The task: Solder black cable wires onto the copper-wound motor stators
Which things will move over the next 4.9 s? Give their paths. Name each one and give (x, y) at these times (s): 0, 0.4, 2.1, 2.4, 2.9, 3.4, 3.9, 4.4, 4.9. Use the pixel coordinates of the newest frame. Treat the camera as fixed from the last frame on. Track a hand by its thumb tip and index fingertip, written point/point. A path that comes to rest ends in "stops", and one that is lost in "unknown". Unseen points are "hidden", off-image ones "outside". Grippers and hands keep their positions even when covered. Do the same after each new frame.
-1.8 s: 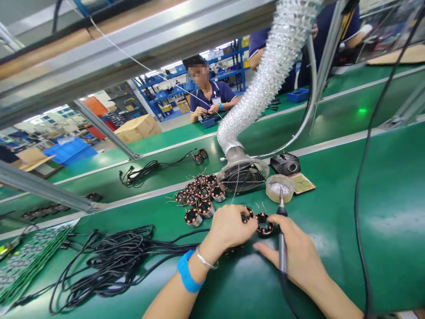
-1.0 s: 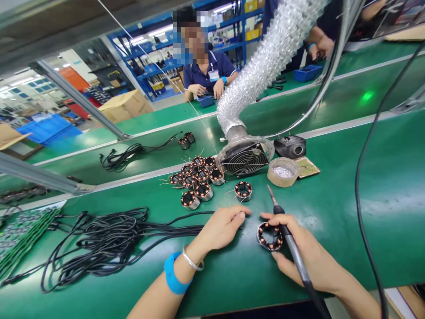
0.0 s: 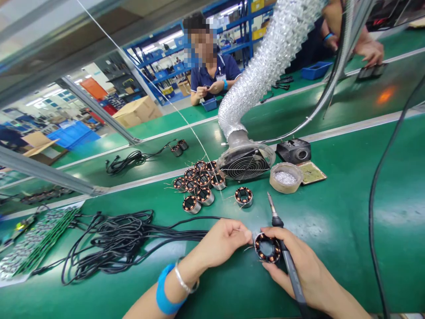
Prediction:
soldering iron: (287, 254) (287, 254) hidden (291, 237) (294, 256) (294, 252) (284, 250) (267, 256) (269, 244)
black power cable: hidden hidden outside (210, 240) (235, 256) (240, 261) (240, 245) (230, 234) (236, 235)
left hand: (257, 237)/(248, 247) (254, 248)/(252, 256) outside (199, 250)/(194, 253) (224, 249)/(228, 257) (251, 240)/(253, 271) (249, 237)/(252, 249) (235, 221)/(238, 235) (247, 235)/(251, 242)

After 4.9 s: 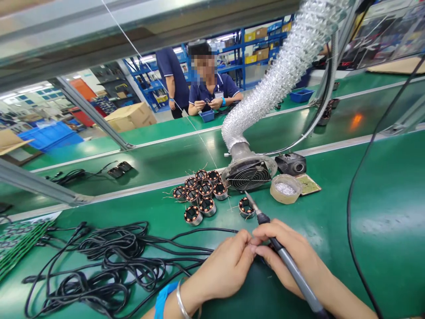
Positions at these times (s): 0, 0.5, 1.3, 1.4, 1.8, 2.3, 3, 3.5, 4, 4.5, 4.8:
soldering iron: (282, 253) (285, 252) (289, 259) (299, 256) (330, 274) (325, 271) (318, 290) (323, 291) (323, 285) (291, 267) (293, 274)
left hand: (256, 246)/(258, 253) (255, 246)/(253, 255) (254, 248)/(250, 254) (252, 247)/(251, 252) (253, 244)/(251, 252) (254, 245)/(251, 252) (257, 242)/(251, 252) (256, 243)/(251, 253) (257, 243)/(251, 253) (261, 250)/(255, 263) (261, 244)/(255, 260)
right hand: (264, 244)/(255, 239) (267, 241)/(256, 236) (269, 245)/(258, 241) (276, 244)/(266, 238) (302, 261)/(290, 248) (297, 257)/(289, 250) (298, 274)/(285, 261) (303, 278)/(291, 263) (301, 269)/(285, 255) (269, 250)/(257, 245) (272, 254)/(259, 249)

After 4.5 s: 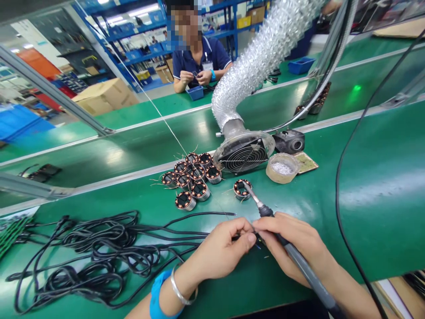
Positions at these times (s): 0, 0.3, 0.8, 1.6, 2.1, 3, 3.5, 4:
soldering iron: (290, 249) (292, 256) (293, 246) (337, 258) (333, 270) (325, 257) (298, 262) (301, 255)
left hand: (257, 233)/(251, 244) (258, 227)/(251, 242) (254, 224)/(248, 239) (254, 224)/(250, 238) (256, 224)/(249, 238) (257, 222)/(249, 239) (255, 230)/(251, 244) (262, 229)/(252, 244)
right hand: (266, 233)/(254, 230) (269, 236)/(256, 233) (268, 225)/(264, 221) (307, 245)/(295, 239) (305, 254)/(291, 252) (292, 238)/(284, 223) (274, 241)/(262, 239) (269, 243)/(267, 234)

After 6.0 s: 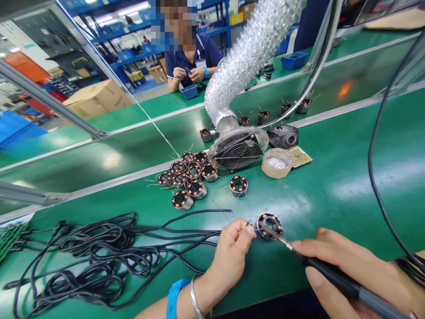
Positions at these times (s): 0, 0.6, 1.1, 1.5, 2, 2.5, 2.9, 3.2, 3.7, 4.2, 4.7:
soldering iron: (335, 277) (340, 224) (293, 240) (288, 238) (287, 235) (281, 239) (282, 242) (292, 238) (289, 229) (283, 233) (284, 235)
copper-wound motor stator: (269, 227) (269, 227) (269, 227) (269, 227) (268, 226) (265, 229) (268, 235) (275, 238) (283, 275) stops
copper-wound motor stator: (238, 185) (238, 185) (238, 185) (238, 185) (238, 185) (238, 185) (238, 185) (238, 185) (269, 219) (264, 221) (265, 221)
black power cable: (246, 230) (245, 230) (244, 228) (239, 229) (242, 226) (237, 234) (251, 251) (235, 263) (250, 297) stops
left hand: (255, 224)/(251, 240) (258, 225)/(252, 241) (254, 222)/(248, 230) (259, 226)/(251, 234) (259, 223)/(253, 227) (249, 228)/(255, 236) (258, 268)/(267, 237) (217, 196)/(229, 198) (256, 213)/(257, 219) (253, 206)/(253, 215) (244, 214)/(244, 226)
right hand: (316, 262)/(300, 252) (307, 208)/(304, 193) (267, 227)/(265, 222) (267, 229)/(260, 224) (264, 228)/(257, 219) (264, 228)/(254, 219) (266, 228)/(258, 222) (269, 240)/(268, 223) (273, 226)/(262, 206) (268, 228)/(257, 210) (268, 229)/(259, 210)

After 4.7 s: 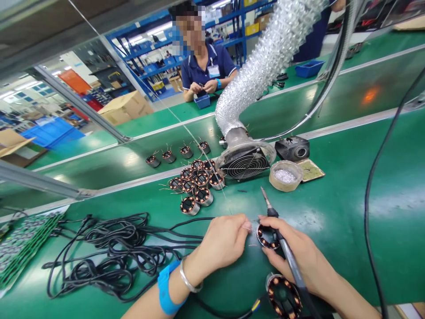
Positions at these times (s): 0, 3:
left hand: (248, 226)/(248, 238) (152, 163)/(148, 158)

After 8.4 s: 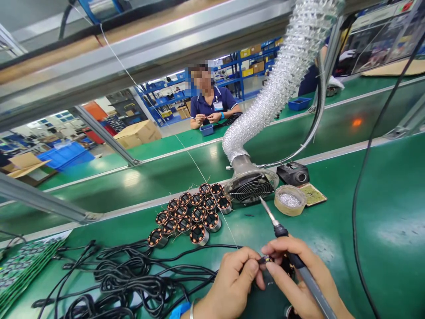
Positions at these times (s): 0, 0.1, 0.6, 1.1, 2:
soldering iron: (297, 264) (296, 264) (288, 275) (284, 272) (321, 264)
black power cable: (258, 261) (259, 266) (251, 259) (251, 262) (248, 252)
left hand: (259, 260)/(262, 277) (261, 261)/(264, 280) (253, 250)/(253, 266) (260, 265)/(262, 273) (255, 247)/(253, 254)
right hand: (273, 261)/(271, 248) (273, 262)/(271, 250) (265, 270)/(266, 253) (265, 258)/(252, 258) (305, 261)/(295, 238)

